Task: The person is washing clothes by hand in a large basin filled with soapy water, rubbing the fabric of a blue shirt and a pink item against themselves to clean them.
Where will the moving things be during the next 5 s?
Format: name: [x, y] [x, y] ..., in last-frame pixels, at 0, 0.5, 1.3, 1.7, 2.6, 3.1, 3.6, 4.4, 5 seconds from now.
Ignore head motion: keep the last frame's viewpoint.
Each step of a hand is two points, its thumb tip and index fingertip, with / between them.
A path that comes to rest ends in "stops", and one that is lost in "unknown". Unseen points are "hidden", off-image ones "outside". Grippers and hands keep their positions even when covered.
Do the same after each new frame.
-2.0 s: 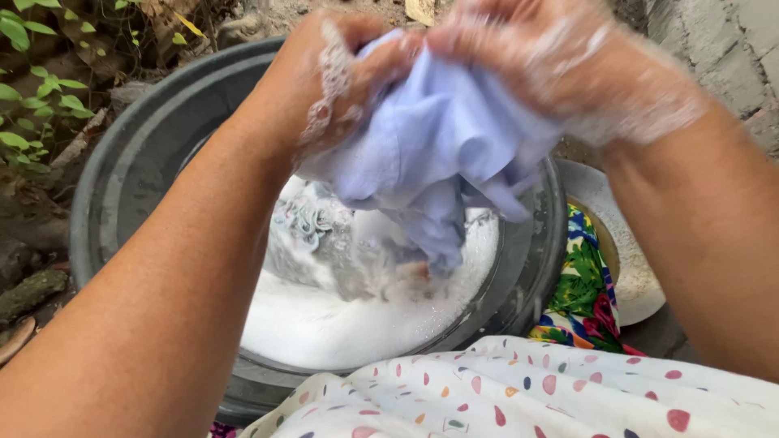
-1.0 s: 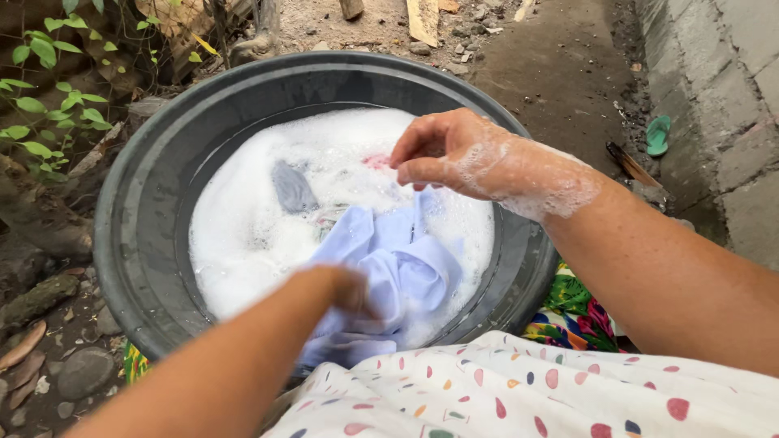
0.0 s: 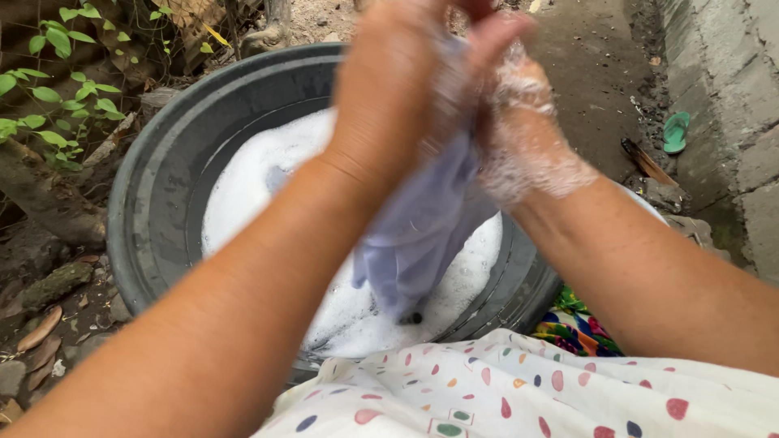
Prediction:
light blue shirt: [420, 225] [411, 223] [391, 178] [408, 266] [384, 254] [379, 298] [391, 264] [384, 239] [382, 258]
left hand: [514, 35]/[457, 49] [416, 48]/[419, 92] outside [493, 50]/[475, 54] [386, 161]/[373, 163] [407, 134]/[399, 172] [372, 152]/[383, 159] [391, 177]/[368, 158] [367, 161]/[370, 169]
right hand: [428, 46]/[421, 82] [432, 53]/[404, 79] [424, 72]/[420, 94] [409, 76]/[394, 94] [409, 175]/[394, 190] [377, 193]/[361, 208] [376, 153]/[374, 176] [441, 155]/[420, 161] [376, 180]/[368, 191]

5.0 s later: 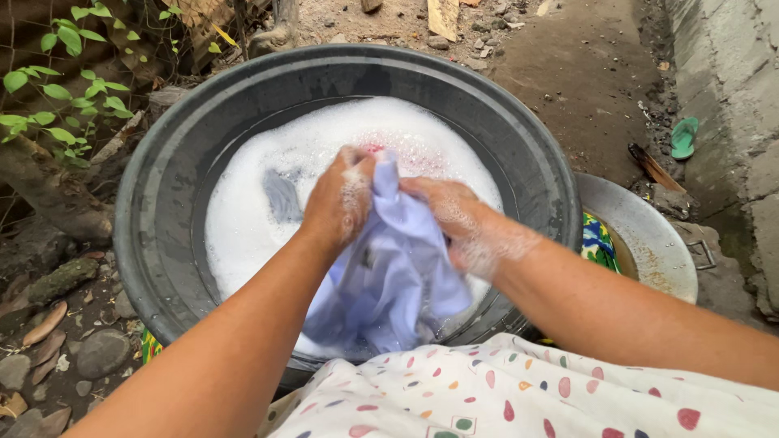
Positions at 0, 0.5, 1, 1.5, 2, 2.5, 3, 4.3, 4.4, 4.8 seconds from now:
light blue shirt: [389, 262] [378, 230] [406, 275] [397, 293] [418, 242] [429, 223] [405, 276] [424, 255] [432, 271] [404, 266]
left hand: [376, 164]/[379, 172] [377, 90]/[363, 80] [500, 138]/[477, 147] [446, 124]/[438, 153] [425, 100]/[434, 99] [434, 146]/[409, 134] [439, 87]/[439, 136] [494, 109]/[475, 116] [508, 115]/[480, 138] [412, 115]/[401, 135]
right hand: [385, 183]/[377, 194] [421, 195]/[426, 184] [427, 151]/[399, 167] [403, 151]/[384, 173] [423, 91]/[406, 111] [501, 54]/[467, 91] [415, 153]/[390, 161] [457, 107]/[412, 130] [470, 110]/[415, 136] [414, 156]/[397, 177]

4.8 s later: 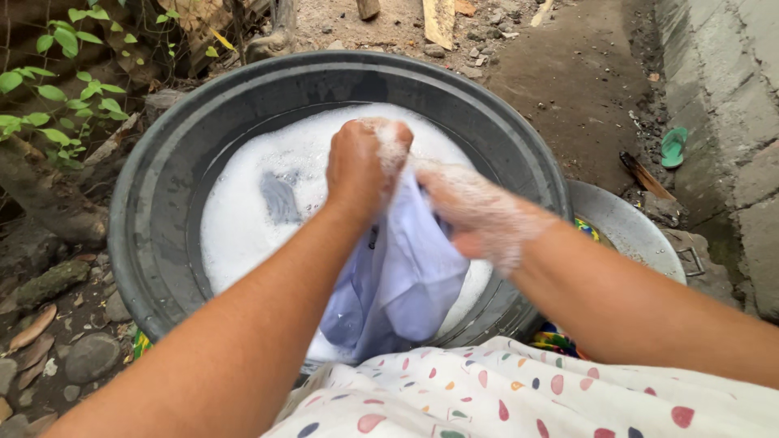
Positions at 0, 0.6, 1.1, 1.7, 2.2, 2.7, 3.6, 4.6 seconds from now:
light blue shirt: [396, 268] [402, 217] [396, 224] [399, 270] [394, 241] [412, 218] [389, 248] [408, 289]
left hand: [405, 120]/[394, 139] [431, 90]/[419, 87] [448, 104]/[439, 98] [447, 94]/[431, 131] [396, 92]/[402, 97] [414, 140]/[391, 134] [392, 132]/[386, 133] [509, 114]/[484, 148]
right hand: [406, 160]/[389, 180] [470, 125]/[444, 143] [468, 94]/[433, 109] [402, 131]/[388, 144] [413, 96]/[395, 119] [480, 65]/[449, 81] [396, 150]/[382, 143] [451, 122]/[421, 124]

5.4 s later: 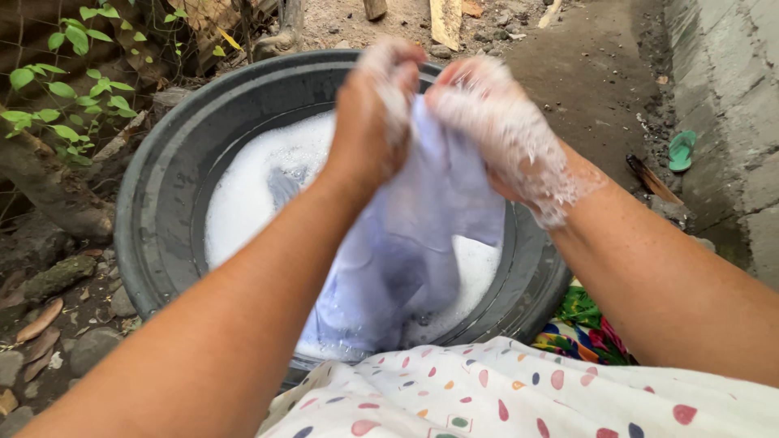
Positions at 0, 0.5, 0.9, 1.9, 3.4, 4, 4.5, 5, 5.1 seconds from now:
light blue shirt: [396, 237] [396, 216] [407, 267] [389, 227] [384, 226] [410, 286] [392, 273] [374, 266] [385, 267]
left hand: [409, 64]/[417, 65] [436, 128]/[408, 109] [463, 95]/[468, 118] [429, 109]/[411, 105] [424, 63]/[414, 83] [505, 100]/[474, 140] [407, 170]/[408, 177] [417, 192]/[399, 177] [416, 237]/[381, 218]
right hand: [421, 121]/[427, 102] [508, 68]/[478, 80] [436, 115]/[412, 138] [459, 115]/[447, 126] [443, 184]/[435, 180] [436, 118]/[407, 124] [407, 195]/[419, 186] [429, 225]/[425, 229] [458, 174]/[446, 183]

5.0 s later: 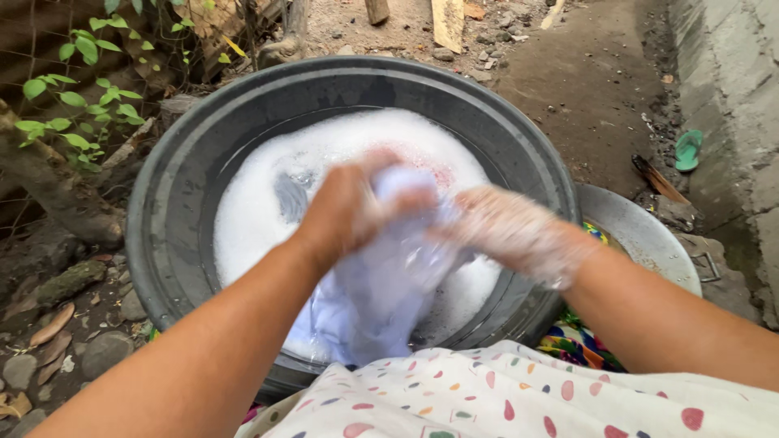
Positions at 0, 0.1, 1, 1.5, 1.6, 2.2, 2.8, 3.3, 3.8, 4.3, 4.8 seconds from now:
light blue shirt: [377, 268] [388, 268] [370, 283] [342, 217] [348, 209] [340, 268] [392, 281] [385, 237] [347, 269] [384, 280] [363, 242]
left hand: [419, 195]/[402, 180] [419, 239]/[384, 220] [381, 207]/[368, 219] [319, 52]/[321, 90] [302, 47]/[300, 77] [464, 192]/[447, 218] [397, 186]/[400, 178] [387, 152]/[372, 133] [482, 179]/[459, 204] [376, 195]/[375, 198] [337, 56]/[347, 65]
right hand: [431, 227]/[428, 231] [460, 177]/[448, 186] [387, 193]/[374, 209] [389, 237]/[377, 214] [414, 205]/[402, 182] [404, 202]/[395, 201] [417, 175]/[404, 188] [459, 184]/[441, 147] [422, 186]/[407, 183] [394, 205]/[378, 199] [418, 281]/[403, 242]

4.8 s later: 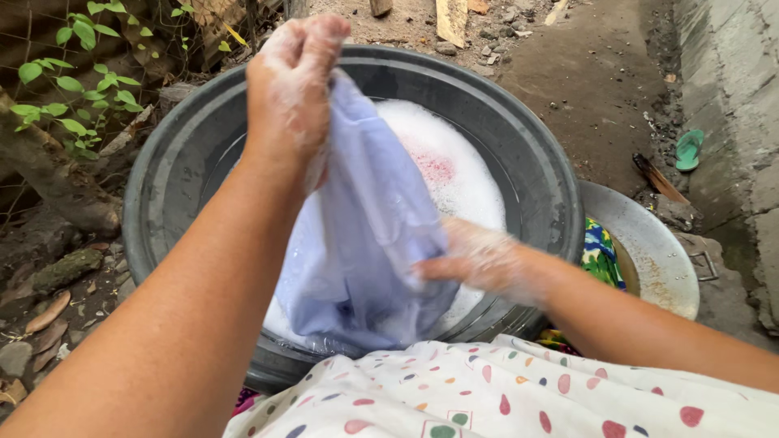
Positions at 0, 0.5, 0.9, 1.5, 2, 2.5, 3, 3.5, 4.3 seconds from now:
light blue shirt: [365, 231] [390, 252] [332, 261] [395, 279] [399, 243] [330, 258] [389, 271] [377, 212] [342, 246]
left hand: [343, 39]/[352, 49] [463, 179]/[434, 152] [445, 159]/[438, 200] [404, 156]/[411, 160] [409, 216]/[366, 199] [456, 144]/[450, 186] [396, 176]/[394, 177] unknown
right hand: [420, 272]/[405, 232] [456, 158]/[427, 167] [414, 190]/[392, 194] [415, 138]/[418, 144] [494, 114]/[482, 109] [443, 175]/[404, 187] [422, 146]/[413, 158] [412, 252]/[402, 228] [418, 203]/[405, 202]

